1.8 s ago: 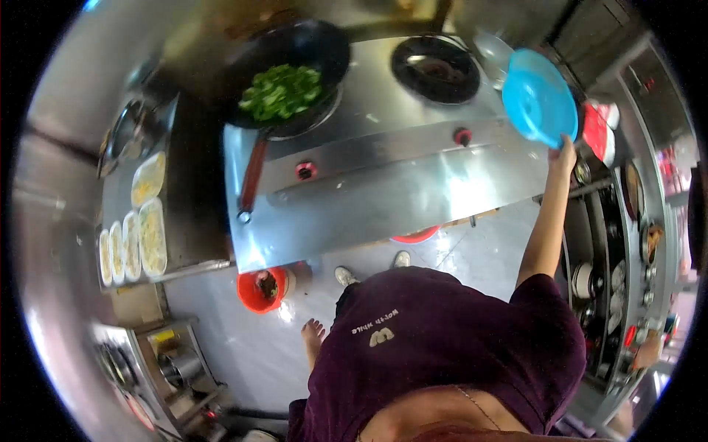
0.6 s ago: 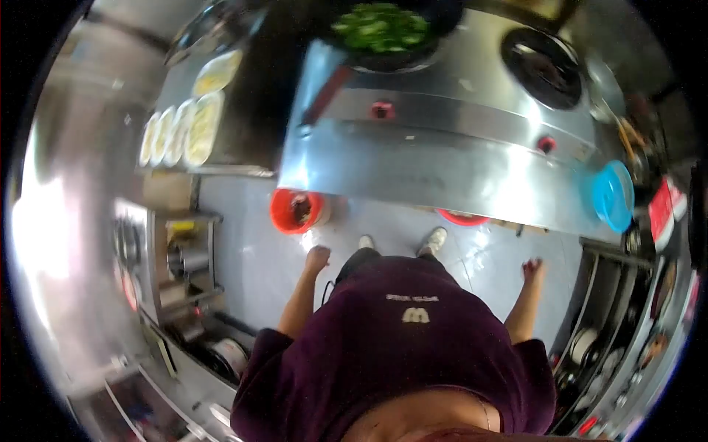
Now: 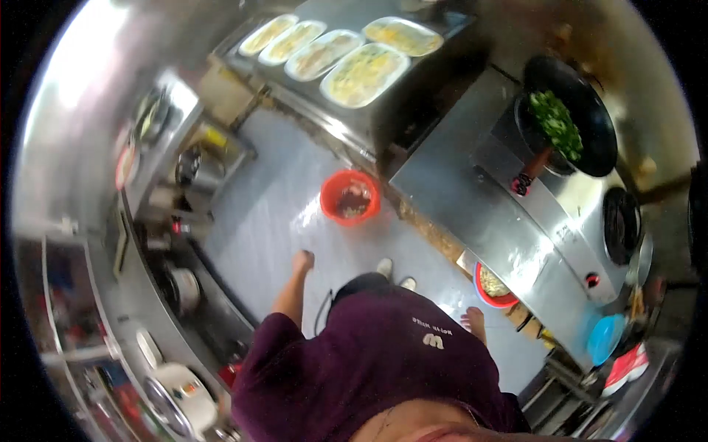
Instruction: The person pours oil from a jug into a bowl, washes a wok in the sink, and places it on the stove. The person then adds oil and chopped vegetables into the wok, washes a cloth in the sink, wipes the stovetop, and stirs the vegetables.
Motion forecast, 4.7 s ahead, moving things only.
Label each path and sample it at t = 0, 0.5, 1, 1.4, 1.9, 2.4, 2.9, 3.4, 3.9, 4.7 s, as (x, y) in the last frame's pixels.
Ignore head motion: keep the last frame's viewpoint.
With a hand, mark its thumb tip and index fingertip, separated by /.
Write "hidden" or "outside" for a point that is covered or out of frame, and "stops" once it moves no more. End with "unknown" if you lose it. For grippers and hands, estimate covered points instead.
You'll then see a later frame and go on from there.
beige cleaning cloth: hidden hidden hidden (299, 24) (299, 24) (299, 24) (299, 24) (248, 32) (249, 29) (256, 30)
left hand: (311, 259)/(310, 261) (274, 290)/(275, 295) (208, 229)/(212, 232) (202, 142)/(205, 144) (229, 51)/(231, 52) (257, 28)/(257, 24) (291, 31)/(292, 26) (256, 30)/(257, 31) (249, 31)/(258, 33) (262, 24)/(268, 27)
right hand: (469, 312)/(468, 309) (390, 259)/(393, 262) (270, 186)/(272, 189) (291, 158)/(296, 163) (266, 110)/(268, 113) (248, 88)/(251, 92) (243, 74)/(245, 77) (252, 26)/(256, 32) (246, 28)/(248, 29) (255, 31)/(260, 27)

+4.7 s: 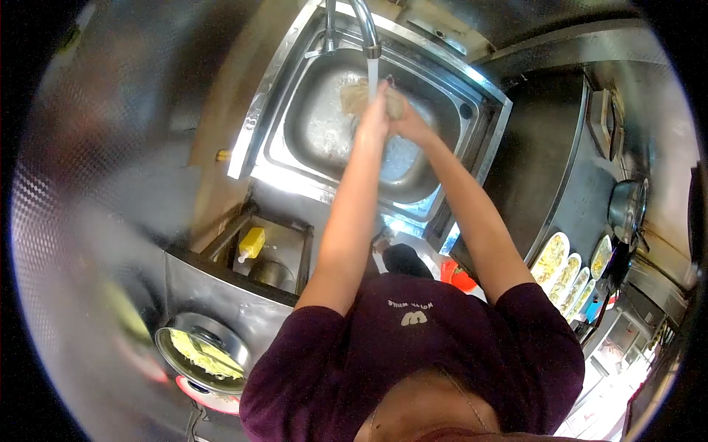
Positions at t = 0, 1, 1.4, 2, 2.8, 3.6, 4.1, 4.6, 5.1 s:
beige cleaning cloth: (365, 99) (353, 92) (349, 82) (390, 124) (364, 116) (395, 112) (406, 164) (415, 219) (421, 270)
chrome faucet lever: (313, 54) (313, 54) (313, 54) (313, 54) (313, 51) (349, 38) hidden hidden hidden
left hand: (380, 82)/(384, 83) (340, 99)/(355, 93) (337, 99)/(368, 99) (374, 87)/(382, 91) (385, 98)/(376, 93) (403, 111)/(396, 99) (417, 78)/(404, 97) (384, 130)/(371, 134) (429, 244)/(419, 241)
right hand: (385, 120)/(383, 98) (344, 96)/(357, 99) (348, 104)/(362, 100) (394, 143)/(403, 130) (325, 63)/(310, 49) (414, 98)/(388, 95) (378, 145)/(380, 143) (359, 162)/(357, 159) (400, 279)/(401, 277)

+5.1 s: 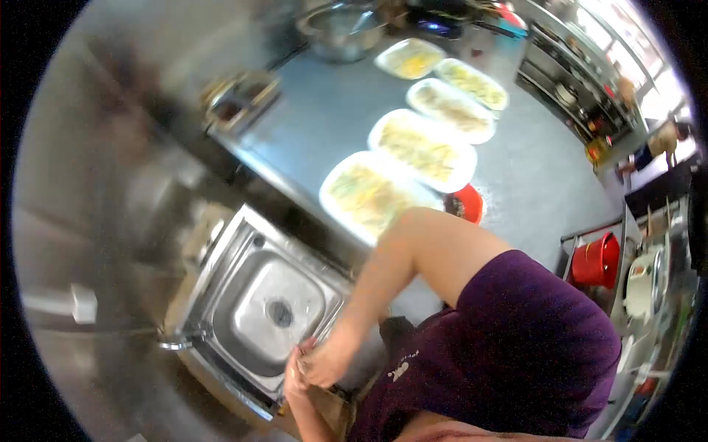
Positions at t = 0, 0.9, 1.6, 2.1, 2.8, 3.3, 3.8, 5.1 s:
beige cleaning cloth: (304, 362) (581, 176) (576, 111) (507, 12) (421, 4) (468, 17) (492, 17) (480, 74)
left hand: (295, 346)/(311, 339) (578, 160)/(576, 155) (572, 101)/(569, 101) (520, 103)/(518, 106) (542, 105)/(542, 109) (543, 105)/(541, 107) (551, 134)/(549, 136) (568, 143)/(566, 146)
right hand: (315, 374)/(309, 375) (585, 186)/(578, 176) (578, 104)/(572, 103) (511, 21)/(507, 19) (426, 7)/(423, 6) (475, 23)/(469, 19) (497, 21)/(495, 20) (487, 82)/(479, 75)

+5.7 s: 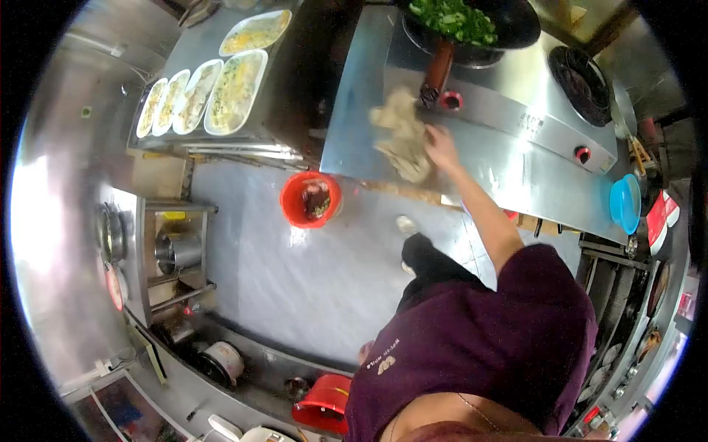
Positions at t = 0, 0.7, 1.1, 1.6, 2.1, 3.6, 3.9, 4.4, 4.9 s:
beige cleaning cloth: (403, 135) (374, 49) (361, 6) (351, 68) (349, 154) (511, 73) (526, 63) (544, 34) (494, 80)
left hand: (369, 341)/(372, 339) (293, 258)/(300, 260) (289, 278)/(300, 280) (279, 278)/(284, 280) (268, 291)/(272, 292) (355, 298)/(351, 290) (372, 257)/(373, 260) (421, 267)/(425, 266) (424, 259)/(423, 260)
right hand: (422, 142)/(426, 123) (357, 48)/(376, 40) (351, 18)/(355, 14) (356, 71)/(355, 64) (367, 168)/(363, 154) (510, 90)/(515, 73) (519, 69)/(520, 56) (533, 28)/(537, 27) (495, 102)/(488, 83)

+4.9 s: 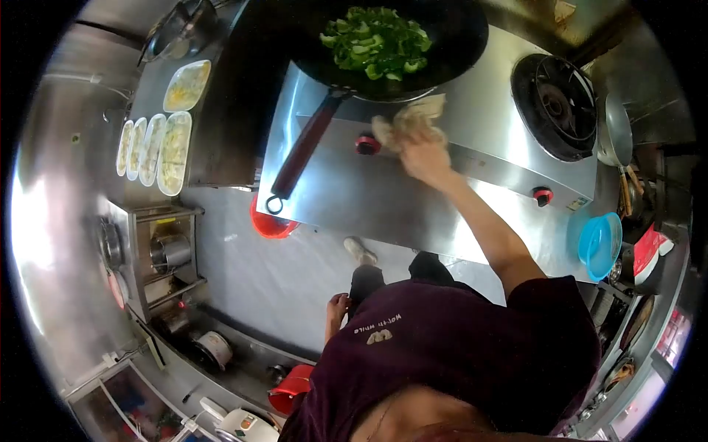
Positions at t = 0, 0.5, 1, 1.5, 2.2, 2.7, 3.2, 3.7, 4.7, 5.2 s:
beige cleaning cloth: (409, 123) (279, 135) (467, 157) (466, 154) (594, 170) (576, 224) (479, 205) (260, 189) (303, 45) (286, 64)
left hand: (345, 294)/(347, 293) (274, 287)/(279, 286) (320, 265)/(321, 264) (358, 286)/(358, 285) (380, 275)/(379, 277) (381, 271)/(379, 273) (336, 294)/(338, 295) (283, 331)/(290, 332) (246, 264)/(254, 268) (235, 268)/(241, 271)
right hand: (409, 151)/(401, 128) (270, 142)/(267, 141) (466, 175)/(465, 163) (445, 174)/(450, 157) (595, 153)/(596, 148) (566, 228)/(574, 221) (468, 199)/(482, 185) (251, 192)/(250, 181) (304, 48)/(315, 35) (285, 72)/(286, 65)

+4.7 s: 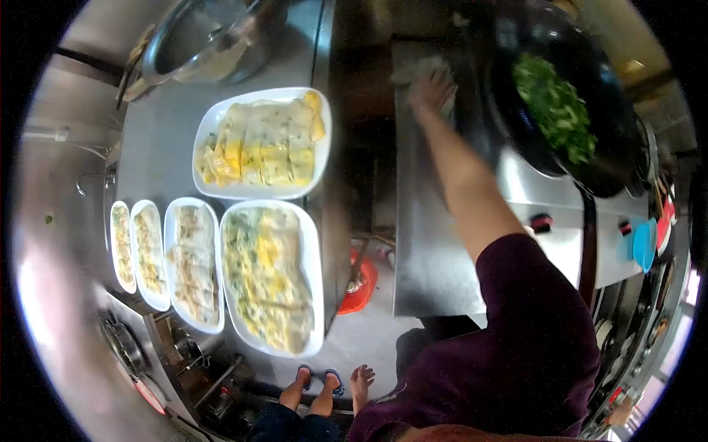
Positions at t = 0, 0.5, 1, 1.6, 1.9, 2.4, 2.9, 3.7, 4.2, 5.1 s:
blue plastic basin: (644, 244) (644, 244) (644, 244) (644, 244) (644, 244) (650, 245) (650, 256) (669, 244) (664, 257) hidden
beige cleaning cloth: (426, 81) (404, 107) (380, 376) (581, 299) (619, 266) (641, 260) (646, 212) (646, 264) (647, 282) hidden
left hand: (361, 367)/(366, 365) (347, 375)/(351, 373) (337, 407)/(340, 402) (459, 364)/(456, 360) (580, 322)/(576, 316) (646, 256)/(639, 252) (647, 274)/(641, 265) (652, 250)/(644, 240) (498, 375)/(494, 374) (488, 416)/(485, 408)
right hand: (418, 83)/(432, 67) (392, 116)/(388, 105) (370, 354)/(363, 351) (569, 303)/(573, 292) (610, 275)/(616, 264) (627, 268)/(627, 258) (640, 203)/(641, 196) (637, 261)/(640, 251) (604, 317)/(599, 318) (470, 362)/(459, 359)

